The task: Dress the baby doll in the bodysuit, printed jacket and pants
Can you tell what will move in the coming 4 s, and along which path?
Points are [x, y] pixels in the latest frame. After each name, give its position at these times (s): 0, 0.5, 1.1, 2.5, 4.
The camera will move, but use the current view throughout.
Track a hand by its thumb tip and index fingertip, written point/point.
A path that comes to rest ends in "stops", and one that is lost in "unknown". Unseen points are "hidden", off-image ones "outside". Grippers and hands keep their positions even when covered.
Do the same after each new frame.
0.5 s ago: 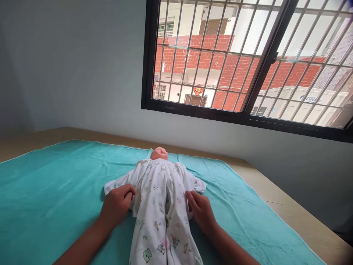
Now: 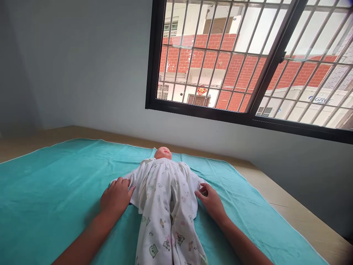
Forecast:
white printed baby jacket: [139, 181] [139, 183] [179, 175] [181, 186] [168, 185]
left hand: [132, 185]/[128, 189] [137, 173]/[138, 171] [189, 196]/[191, 195] [187, 166]/[187, 165] [163, 161]/[166, 162]
right hand: [197, 191]/[199, 186] [200, 191]/[202, 189] [198, 187]/[198, 182] [188, 193]/[188, 185] [188, 193]/[184, 191]

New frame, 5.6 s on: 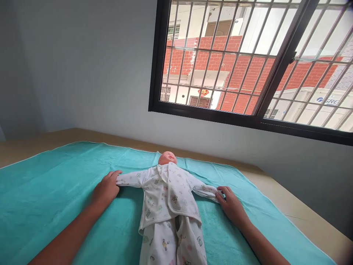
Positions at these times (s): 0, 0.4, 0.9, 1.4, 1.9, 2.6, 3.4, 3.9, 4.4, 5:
left hand: [112, 184]/[122, 174] [101, 180]/[107, 172] [115, 174]/[122, 171] [166, 167]/[166, 170] [171, 161]/[170, 164] [170, 164]/[170, 166] [171, 163]/[170, 162] [172, 159]/[171, 163] [170, 165]/[169, 163] [169, 164]/[170, 168]
right hand: [217, 193]/[215, 191] [218, 193]/[215, 191] [191, 166]/[187, 170] [171, 167]/[170, 171] [173, 162]/[173, 165] [172, 163]/[173, 165] [171, 162]/[171, 165] [169, 164]/[170, 166] [171, 164]/[173, 167] [171, 162]/[173, 166]

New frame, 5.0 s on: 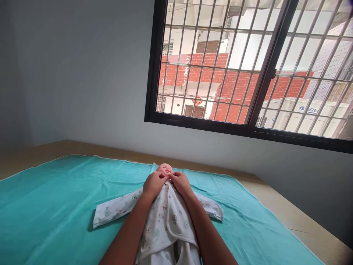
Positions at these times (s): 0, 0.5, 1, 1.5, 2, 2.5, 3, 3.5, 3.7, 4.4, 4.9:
right hand: [168, 175]/[170, 180] [167, 183]/[168, 183] [168, 181]/[171, 185] [169, 179]/[172, 183] [168, 179]/[172, 183] [168, 178]/[172, 183] [168, 178]/[172, 183] [166, 181]/[165, 181] [168, 183]/[165, 180] [166, 178]/[168, 181] [167, 176]/[168, 180]

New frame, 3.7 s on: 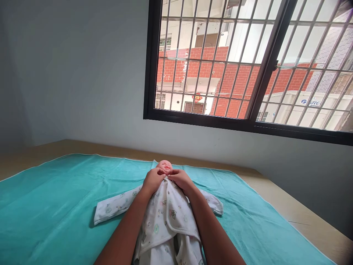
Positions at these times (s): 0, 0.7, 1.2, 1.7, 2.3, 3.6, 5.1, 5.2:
left hand: [164, 175]/[167, 176] [165, 175]/[166, 176] [161, 173]/[165, 174] [160, 175]/[165, 172] [163, 174]/[164, 177] [167, 180]/[164, 184] [168, 181]/[168, 177] [168, 181]/[168, 177]
right hand: [168, 179]/[165, 176] [166, 174]/[168, 177] [167, 172]/[168, 176] [168, 174]/[168, 176] [169, 175]/[171, 177] [173, 181]/[175, 184] [169, 179]/[170, 182] [170, 181]/[170, 182]

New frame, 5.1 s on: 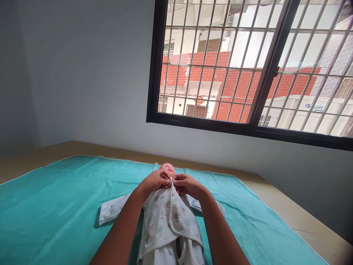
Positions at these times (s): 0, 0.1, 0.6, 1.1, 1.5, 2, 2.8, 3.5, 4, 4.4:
left hand: [171, 184]/[171, 180] [171, 184]/[171, 180] [170, 184]/[171, 179] [175, 182]/[171, 178] [171, 187]/[173, 178] [167, 188]/[170, 185] [162, 186]/[163, 190] [169, 216]/[174, 202] [172, 213]/[173, 208] [171, 208]/[173, 207]
right hand: [172, 182]/[173, 186] [173, 184]/[172, 186] [173, 186]/[173, 186] [170, 183]/[172, 183] [172, 181]/[171, 181] [171, 188]/[171, 186] [175, 197]/[180, 207] [179, 202]/[178, 210] [179, 200]/[177, 208] [176, 206]/[179, 207]

